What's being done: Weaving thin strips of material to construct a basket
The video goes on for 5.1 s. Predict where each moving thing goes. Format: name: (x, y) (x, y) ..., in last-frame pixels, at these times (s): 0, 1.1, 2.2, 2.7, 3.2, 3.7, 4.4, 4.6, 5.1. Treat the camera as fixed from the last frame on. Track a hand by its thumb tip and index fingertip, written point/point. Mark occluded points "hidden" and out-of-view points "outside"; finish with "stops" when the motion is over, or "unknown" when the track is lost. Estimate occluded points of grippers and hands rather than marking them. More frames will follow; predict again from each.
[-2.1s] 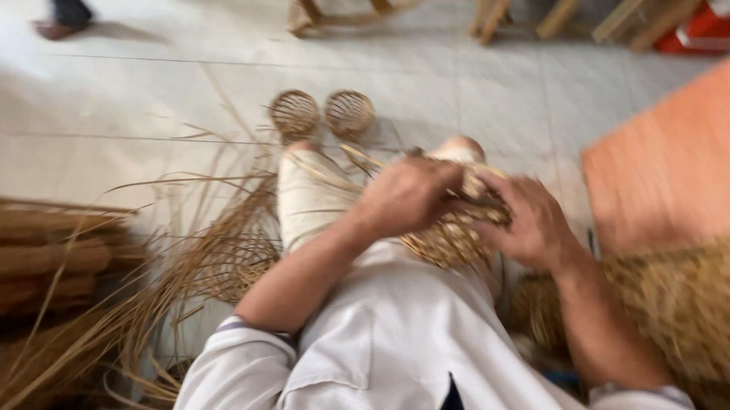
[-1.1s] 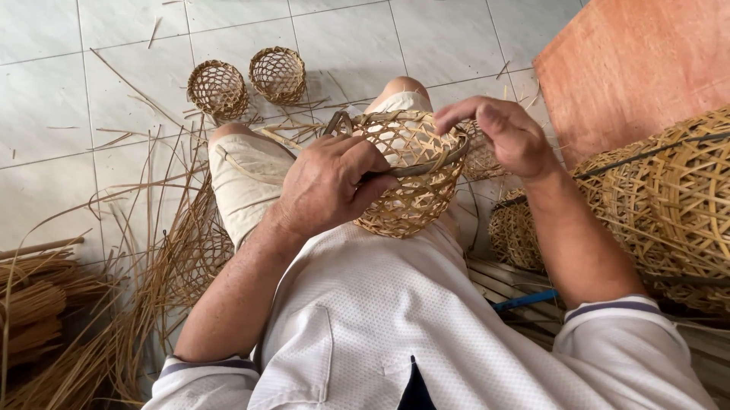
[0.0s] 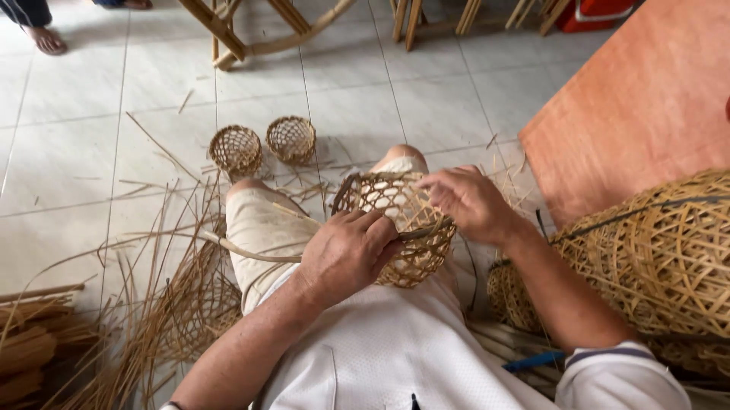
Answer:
open-weave basket with unfinished rim: (399, 225) (429, 254) stops
left hand: (400, 244)/(385, 240) (425, 243)/(411, 224) (431, 237)/(418, 217) (430, 231)/(418, 212) stops
right hand: (435, 191)/(414, 190) (455, 227)/(447, 217) (466, 205)/(458, 198) (465, 199)/(457, 191) (467, 201)/(456, 194) (465, 208)/(456, 197) (465, 205)/(458, 193) (467, 203)/(461, 193) (466, 208)/(458, 199)

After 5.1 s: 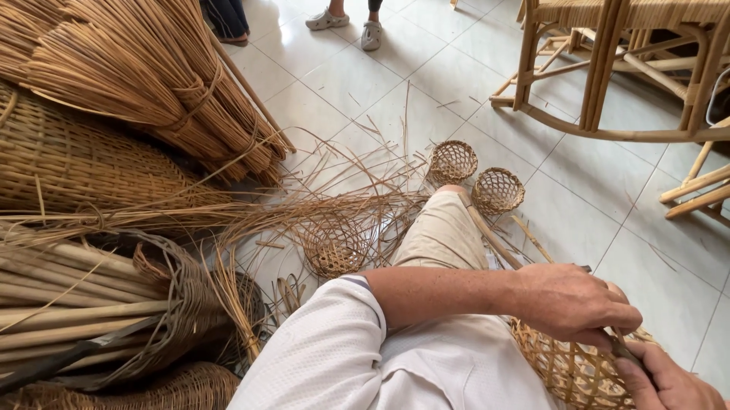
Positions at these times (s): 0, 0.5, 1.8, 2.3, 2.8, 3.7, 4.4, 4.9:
open-weave basket with unfinished rim: (568, 362) (568, 363) (568, 363) (570, 358) (594, 336) (573, 355) stops
left hand: (610, 355)/(610, 332) (608, 354)/(610, 331) (605, 353)/(608, 331) (604, 356)/(612, 327) (584, 340)/(596, 313) (591, 348)/(610, 324) (591, 356)/(605, 331) (591, 355)/(606, 331)
right hand: (626, 366)/(623, 352) (628, 366)/(626, 350) (625, 363)/(621, 351) (625, 375)/(621, 354) (600, 359)/(601, 335) (618, 374)/(619, 341) (617, 380)/(620, 349) (617, 380)/(620, 347)

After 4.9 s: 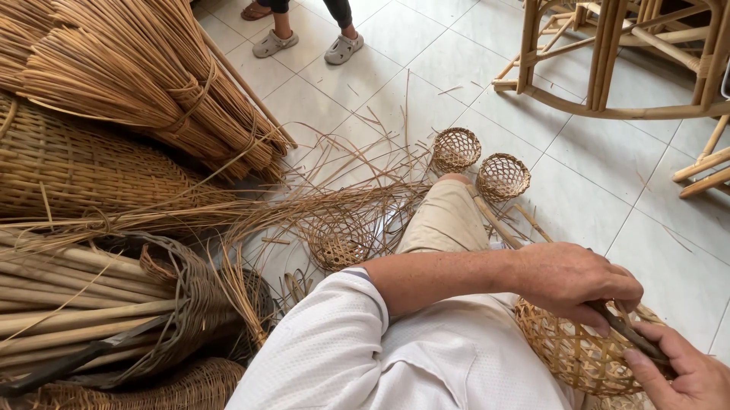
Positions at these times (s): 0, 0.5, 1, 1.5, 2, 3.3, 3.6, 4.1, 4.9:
open-weave basket with unfinished rim: (582, 339) (578, 337) (605, 309) (603, 311) (602, 308) (593, 312) (583, 310) (579, 307) (569, 322)
long thin binding strip: hidden hidden hidden hidden hidden hidden (574, 272) (500, 144) (487, 196)
left hand: (601, 334)/(614, 309) (601, 329)/(612, 303) (590, 311)/(597, 287) (587, 306)/(595, 282) (585, 310)/(588, 281) (594, 291)/(585, 280) (570, 259)/(559, 251) (565, 211)/(568, 205) (474, 188)/(472, 186)
right hand: (633, 360)/(634, 326) (625, 358)/(631, 324) (637, 335)/(612, 307) (622, 330)/(631, 310) (619, 327)/(616, 321) (613, 314)/(597, 317) (605, 317)/(594, 323) (599, 322)/(598, 325) (616, 341)/(603, 335)

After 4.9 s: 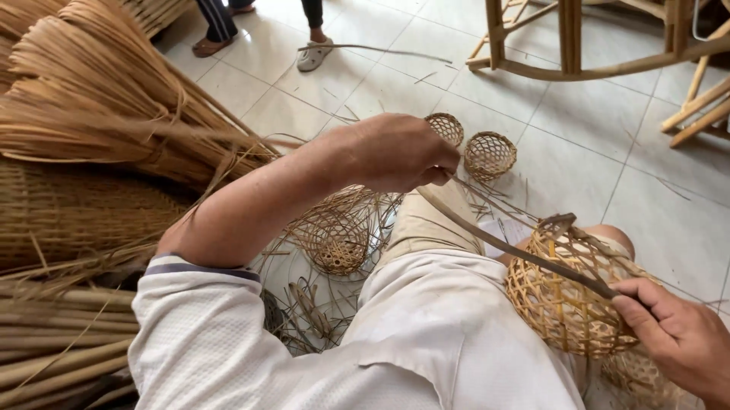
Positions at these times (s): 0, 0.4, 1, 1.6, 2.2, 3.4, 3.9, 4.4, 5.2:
open-weave basket with unfinished rim: (573, 290) (569, 288) (575, 294) (580, 291) (582, 279) (574, 274) (569, 275) (594, 277) (593, 273)
long thin binding strip: (456, 180) (495, 145) (466, 92) (441, 109) (464, 144) (432, 178) (515, 213) (528, 211) (532, 273)
left hand: (441, 174)/(441, 173) (476, 138)/(470, 146) (428, 72)/(419, 80) (415, 84)/(400, 71) (397, 105)/(405, 90) (382, 205)/(395, 203) (539, 280)/(542, 279) (582, 265)/(582, 260) (578, 275)/(580, 276)
right hand: (623, 304)/(609, 298) (631, 304)/(615, 295) (635, 304)/(620, 295) (636, 311)/(621, 302) (611, 296)/(606, 298) (599, 287)/(600, 288) (593, 277)/(595, 283) (613, 270)/(605, 290) (593, 277)/(591, 284)

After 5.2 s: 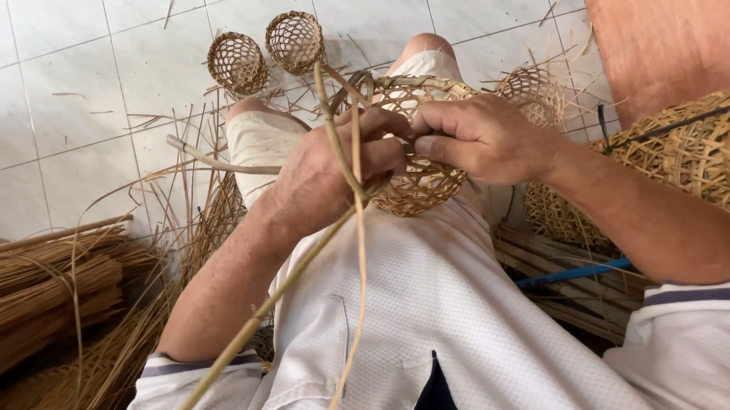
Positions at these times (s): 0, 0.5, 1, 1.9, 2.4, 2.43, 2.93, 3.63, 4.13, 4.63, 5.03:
open-weave basket with unfinished rim: (413, 146) (414, 144) (402, 149) (408, 176) (411, 186) (411, 184) (407, 155) (409, 154) (408, 155) (415, 150) (420, 65)
long thin binding strip: (356, 194) (367, 214) (356, 191) (380, 113) (378, 135) (379, 134) (364, 164) (400, 151) (395, 141) (430, 168) (392, 86)
left hand: (396, 161)/(395, 164) (395, 180)/(398, 169) (391, 180)/(386, 185) (382, 149)/(396, 143) (402, 167)/(417, 164) (402, 167)/(418, 163) (387, 158)/(405, 150) (291, 37)/(291, 31) (308, 19)/(304, 10) (351, 46)/outside (284, 230)/(267, 178)
right hand: (421, 146)/(427, 151) (420, 149)/(427, 153) (411, 162)/(410, 152) (426, 169)/(425, 173) (431, 182)/(435, 189) (432, 183)/(437, 187) (420, 172)/(426, 168) (432, 166)/(436, 166) (436, 165)/(438, 166) (444, 138)/(443, 142) (468, 47)/(467, 53)

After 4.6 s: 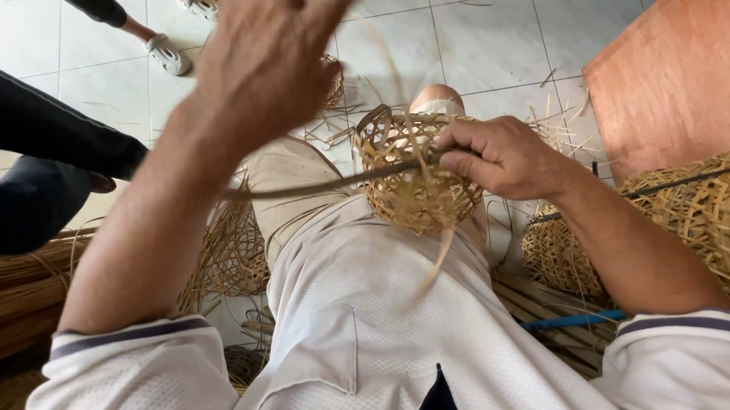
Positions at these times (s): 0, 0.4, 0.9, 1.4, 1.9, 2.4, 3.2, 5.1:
open-weave basket with unfinished rim: (419, 171) (427, 93) (473, 31) (489, 34) (473, 37) (414, 60) (390, 103) (416, 133)
long thin binding strip: (431, 188) (401, 110) (359, 29) (337, 103) (363, 121) (446, 70) (389, 77) (408, 97)
left hand: (371, 72)/(382, 29) (296, 235)/(284, 185) (302, 167)/(316, 198) (182, 108)/(173, 97) (179, 141)/(146, 132) (391, 110)/(372, 124) (411, 46)/(410, 58) (411, 114)/(398, 98)
right hand: (446, 161)/(445, 165) (472, 82)/(471, 87) (492, 41)/(494, 43) (492, 67)/(495, 57) (476, 78)/(478, 78) (415, 130)/(416, 129) (400, 163)/(406, 157) (427, 170)/(425, 161)

